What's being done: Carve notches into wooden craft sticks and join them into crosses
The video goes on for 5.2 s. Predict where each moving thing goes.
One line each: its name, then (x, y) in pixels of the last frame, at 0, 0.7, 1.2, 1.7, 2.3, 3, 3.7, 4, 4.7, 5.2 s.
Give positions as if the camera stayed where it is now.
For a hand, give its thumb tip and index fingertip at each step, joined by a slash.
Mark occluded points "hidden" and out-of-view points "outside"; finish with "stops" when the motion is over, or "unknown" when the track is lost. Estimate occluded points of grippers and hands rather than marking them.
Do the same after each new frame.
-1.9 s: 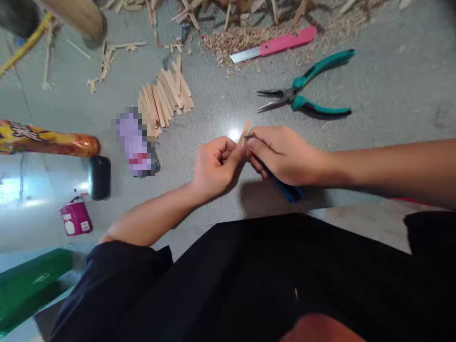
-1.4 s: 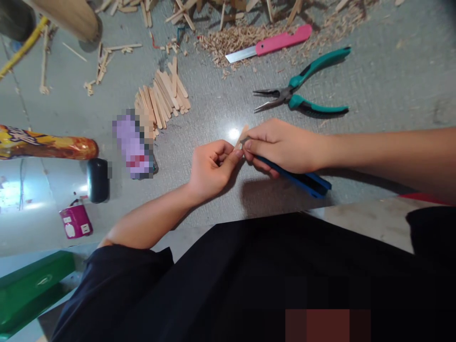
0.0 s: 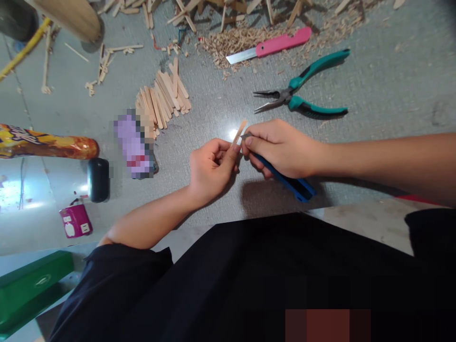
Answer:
wooden craft stick: (237, 136) (238, 136) (225, 122) (274, 196) (229, 130) (235, 135) stops
blue and black utility knife: (276, 174) (282, 171) (280, 148) (285, 126) (277, 131) (263, 138) (286, 127) stops
left hand: (249, 146)/(236, 157) (249, 146)/(238, 158) (223, 129)/(226, 136) (259, 195)/(260, 200) (222, 135)/(224, 142) (223, 137)/(227, 143) (227, 141)/(230, 144) stops
right hand: (232, 146)/(248, 153) (232, 147)/(248, 156) (233, 138)/(264, 144) (249, 104)/(270, 119) (257, 115)/(268, 118) (247, 150)/(260, 137) (243, 143)/(257, 137) stops

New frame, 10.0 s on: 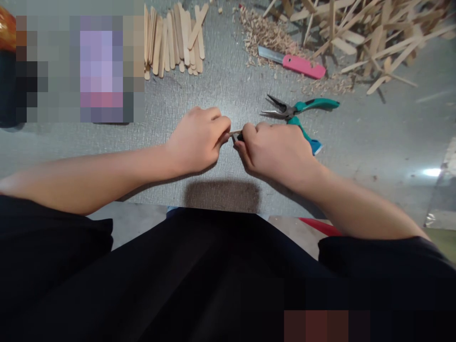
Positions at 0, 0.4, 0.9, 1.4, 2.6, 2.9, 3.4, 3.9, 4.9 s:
wooden craft stick: (233, 133) (232, 134) (232, 133) (231, 131) (230, 129) (231, 128) (224, 124) (235, 130) (234, 132)
blue and black utility knife: (276, 143) (276, 144) (274, 145) (273, 145) (271, 142) (271, 142) (276, 142) (278, 145) (264, 132)
left hand: (221, 136)/(224, 141) (219, 138)/(221, 144) (217, 138)/(220, 144) (221, 134)/(220, 141) (224, 136)/(219, 138) (225, 133)/(219, 137) (222, 122)/(215, 128) (228, 135)/(222, 138) (225, 135)/(220, 138)
right hand: (239, 142)/(248, 138) (237, 141)/(248, 139) (235, 140)/(248, 139) (235, 138)/(247, 136) (233, 135)/(242, 133) (234, 134)/(243, 133) (237, 146)/(245, 141) (239, 148)/(246, 140) (249, 130)/(255, 145)

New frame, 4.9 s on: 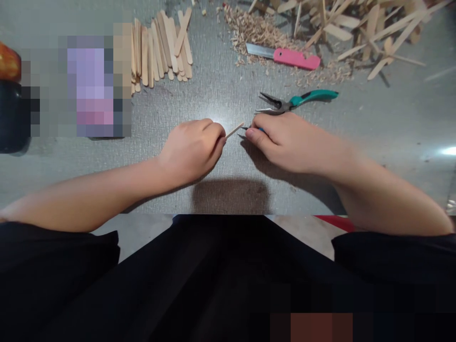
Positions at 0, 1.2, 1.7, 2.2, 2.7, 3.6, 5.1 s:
blue and black utility knife: (261, 131) (245, 131) (244, 131) (242, 133) (297, 152) (242, 138) (285, 158)
left hand: (221, 137)/(217, 141) (213, 146)/(219, 157) (210, 146)/(218, 155) (209, 147)/(217, 160) (207, 157)/(220, 157) (210, 144)/(214, 151) (216, 144)/(215, 148)
right hand: (245, 131)/(254, 145) (243, 134)/(247, 147) (243, 134)/(248, 146) (249, 140)/(251, 149) (225, 132)/(249, 140) (243, 144)/(251, 150) (244, 139)/(247, 147)

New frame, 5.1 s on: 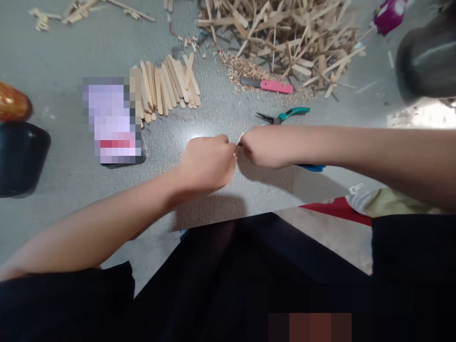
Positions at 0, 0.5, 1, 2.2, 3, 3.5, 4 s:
wooden craft stick: (238, 143) (236, 130) (233, 136) (237, 135) (236, 140) (237, 146) (242, 139)
blue and black utility knife: (286, 160) (260, 143) (259, 154) (259, 173) (263, 179) (265, 183) (268, 174)
left hand: (226, 156)/(224, 160) (237, 138)/(228, 153) (235, 143)/(223, 157) (249, 145)/(232, 156) (236, 151)/(227, 161) (237, 155)/(226, 166) (254, 151)/(233, 160)
right hand: (247, 149)/(255, 155) (244, 144)/(251, 157) (240, 157)/(231, 155) (237, 147)/(243, 153) (238, 152)/(241, 157) (239, 156)/(242, 162) (235, 150)/(247, 158)

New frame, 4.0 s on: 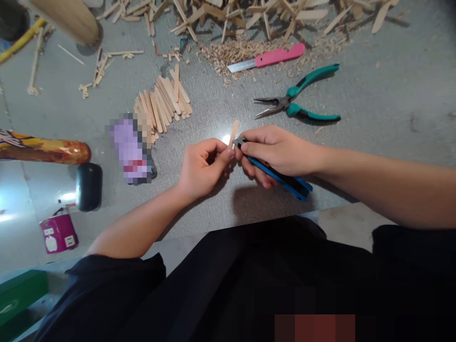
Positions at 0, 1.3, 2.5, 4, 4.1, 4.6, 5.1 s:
blue and black utility knife: (274, 174) (266, 169) (270, 152) (268, 175) (270, 176) (273, 184) (279, 180)
right hand: (230, 151)/(243, 159) (229, 143)/(242, 156) (232, 142)/(248, 143) (225, 149)/(243, 158) (226, 149)/(242, 159) (228, 152)/(245, 163) (227, 152)/(245, 163)

